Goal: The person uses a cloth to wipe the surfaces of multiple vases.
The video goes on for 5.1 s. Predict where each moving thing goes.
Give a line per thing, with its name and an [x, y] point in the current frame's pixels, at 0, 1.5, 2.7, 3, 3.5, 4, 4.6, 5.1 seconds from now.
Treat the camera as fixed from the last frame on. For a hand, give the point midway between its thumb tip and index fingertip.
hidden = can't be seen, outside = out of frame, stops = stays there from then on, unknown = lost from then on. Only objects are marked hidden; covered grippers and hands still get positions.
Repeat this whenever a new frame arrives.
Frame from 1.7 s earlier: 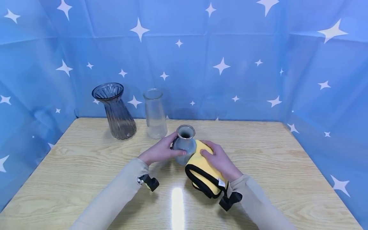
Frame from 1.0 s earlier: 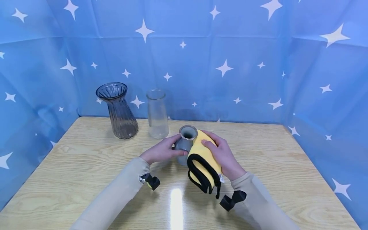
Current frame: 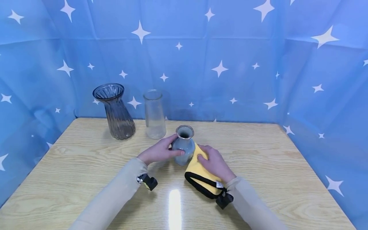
yellow cloth with black trim: [202, 174] [204, 168] [202, 164] [204, 167] [203, 174] [200, 178] [203, 171] [198, 167]
right hand: [202, 149] [202, 143] [200, 140] [202, 143] [200, 153] [199, 157] [201, 147] [199, 141]

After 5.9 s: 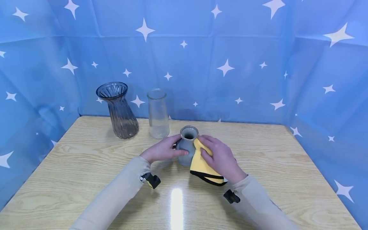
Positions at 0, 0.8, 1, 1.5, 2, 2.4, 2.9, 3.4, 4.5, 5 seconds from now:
yellow cloth with black trim: [204, 166] [205, 176] [204, 178] [207, 181] [208, 174] [208, 171] [205, 170] [207, 161] [212, 173] [206, 180]
right hand: [204, 143] [205, 153] [203, 159] [205, 160] [206, 152] [208, 146] [205, 144] [209, 135] [209, 149] [205, 160]

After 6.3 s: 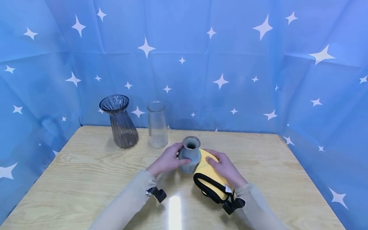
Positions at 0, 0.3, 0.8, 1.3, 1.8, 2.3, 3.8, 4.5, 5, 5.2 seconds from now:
yellow cloth with black trim: [210, 178] [210, 177] [208, 176] [207, 171] [208, 170] [212, 176] [206, 185] [207, 176] [206, 170] [205, 171]
right hand: [209, 154] [208, 153] [205, 151] [206, 146] [206, 147] [207, 155] [204, 164] [206, 154] [208, 145] [205, 148]

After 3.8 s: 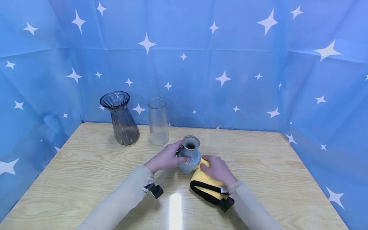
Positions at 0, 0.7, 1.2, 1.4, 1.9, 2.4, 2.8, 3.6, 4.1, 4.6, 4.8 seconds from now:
yellow cloth with black trim: [207, 183] [208, 174] [207, 168] [206, 169] [211, 177] [208, 182] [204, 187] [208, 181] [207, 179] [208, 171] [208, 172]
right hand: [205, 162] [207, 152] [209, 143] [206, 146] [208, 154] [207, 160] [205, 170] [206, 158] [207, 152] [207, 146] [207, 150]

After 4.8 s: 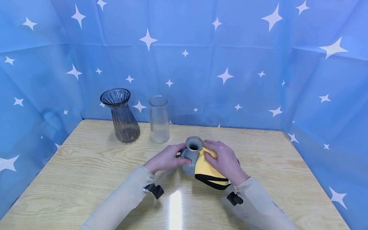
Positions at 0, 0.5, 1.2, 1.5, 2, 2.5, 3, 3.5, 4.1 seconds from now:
small blue-gray ceramic vase: [192, 156] [193, 156] [193, 155] [193, 155] [193, 155] [194, 156] [196, 156] [196, 156] [195, 146]
yellow cloth with black trim: [209, 171] [212, 178] [209, 185] [211, 181] [211, 172] [212, 167] [216, 174] [208, 186] [218, 179]
left hand: [197, 156] [197, 156] [200, 156] [199, 156] [198, 154] [201, 155] [201, 155] [200, 156] [199, 145]
right hand: [208, 149] [212, 156] [207, 163] [208, 157] [207, 148] [210, 143] [214, 150] [209, 165] [217, 156]

